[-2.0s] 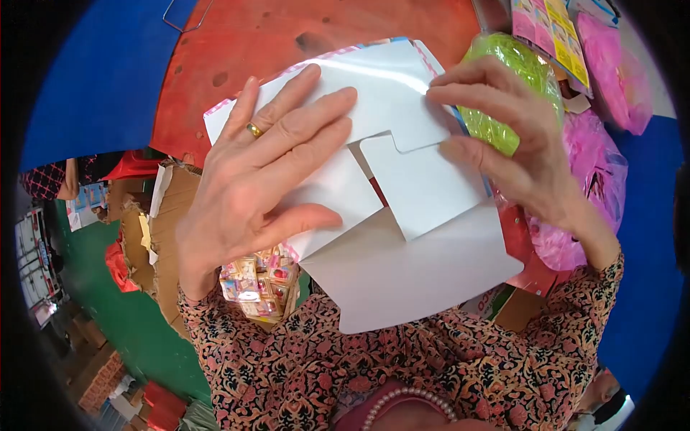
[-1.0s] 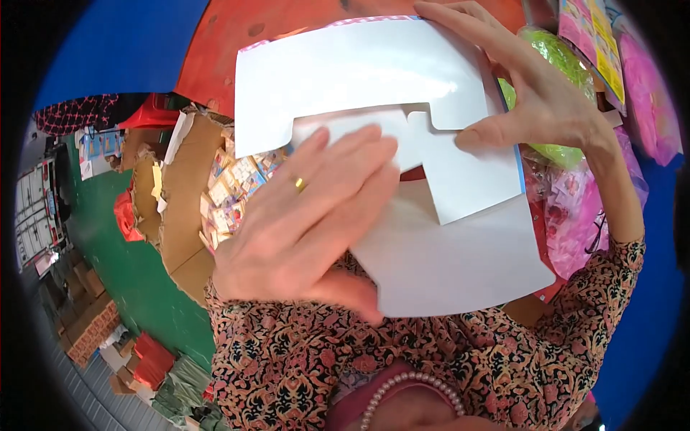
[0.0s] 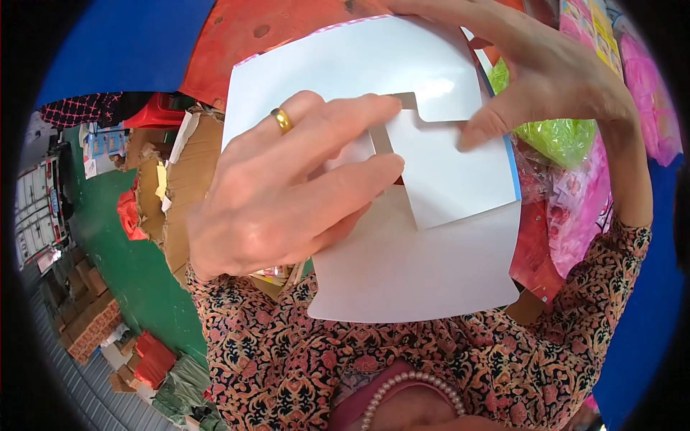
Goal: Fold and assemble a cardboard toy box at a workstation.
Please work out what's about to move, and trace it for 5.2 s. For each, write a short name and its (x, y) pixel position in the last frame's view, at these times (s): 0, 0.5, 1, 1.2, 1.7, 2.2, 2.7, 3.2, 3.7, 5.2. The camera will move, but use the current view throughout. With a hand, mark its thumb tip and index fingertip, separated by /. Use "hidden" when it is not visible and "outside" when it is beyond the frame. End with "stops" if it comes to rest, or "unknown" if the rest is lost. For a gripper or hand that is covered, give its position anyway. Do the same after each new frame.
white cardboard toy box with pink trim: (383, 167) (368, 164) (322, 183) (302, 192) (260, 193) (253, 190) (256, 188) (258, 185) (244, 183) (380, 133)
left hand: (332, 188)/(377, 158) (313, 180)/(350, 156) (267, 221)/(285, 199) (261, 217)/(274, 195) (219, 223)/(215, 216) (189, 231)/(186, 227) (201, 227)/(196, 227) (180, 224)/(158, 214) (193, 184)/(162, 129) (366, 127)/(411, 48)
right hand: (460, 151)/(410, 8) (420, 141)/(378, 27) (426, 173)/(380, 62) (409, 196)/(359, 47) (348, 171)/(270, 86) (345, 208)/(284, 102) (346, 215)/(291, 100) (335, 207)/(289, 97) (332, 214)/(283, 109) (453, 173)/(455, 144)

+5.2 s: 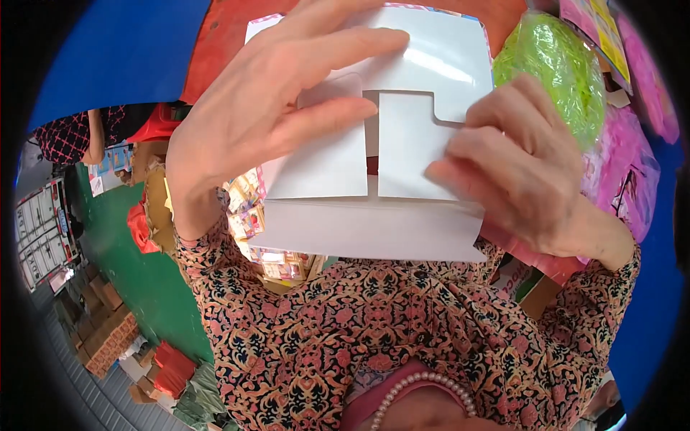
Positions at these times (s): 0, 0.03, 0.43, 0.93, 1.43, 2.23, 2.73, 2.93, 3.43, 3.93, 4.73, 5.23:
white cardboard toy box with pink trim: (372, 131) (370, 127) (383, 93) (410, 80) (392, 53) (376, 64) (369, 59) (356, 73) (355, 100) (429, 125) (456, 142) (440, 140)
left hand: (356, 127)/(389, 38) (355, 126)/(398, 46) (398, 68)/(428, 19) (353, 34)/outside (356, 11)/outside (359, 25)/outside (373, 40)/outside (293, 29)/outside (314, 81)/(309, 13) (360, 108)/(372, 63) (383, 120)/(412, 89) (403, 154)/(414, 131)
right hand: (457, 168)/(456, 138) (457, 158)/(459, 126) (483, 106)/(483, 79) (478, 169)/(481, 126) (483, 130)/(441, 23) (519, 94)/(518, 53) (458, 79)/(440, 49) (481, 139)/(444, 65) (426, 164)/(408, 107) (515, 128)/(494, 121) (555, 140)/(531, 143) (518, 130)/(510, 125)

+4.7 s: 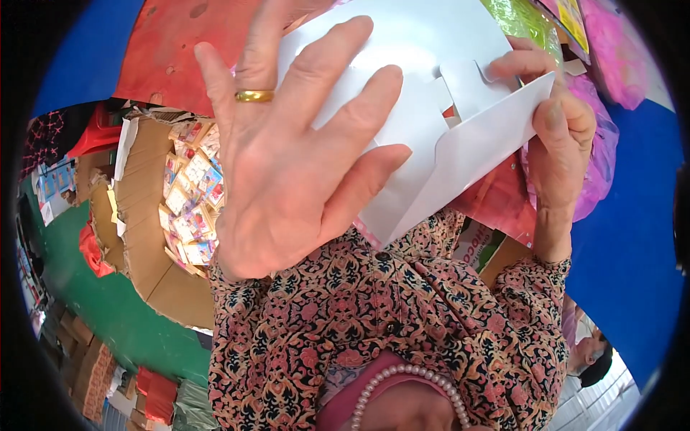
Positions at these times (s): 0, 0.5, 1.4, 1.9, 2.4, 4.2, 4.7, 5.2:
white cardboard toy box with pink trim: (410, 113) (387, 112) (371, 97) (345, 105) (454, 52) (497, 51) (427, 60) (364, 93)
left hand: (308, 93)/(346, 49) (334, 137)/(351, 104) (323, 172)/(298, 69) (306, 148)/(296, 115) (384, 127)/(406, 69) (431, 154)/(487, 76) (440, 127)/(458, 33) (320, 102)/(269, 9)
right hand: (545, 110)/(509, 113) (493, 96)/(481, 90) (444, 85)/(446, 39) (439, 78)/(451, 27) (533, 44)/(531, 12) (582, 51)/(591, 19) (503, 139)/(494, 17) (440, 202)/(414, 42)

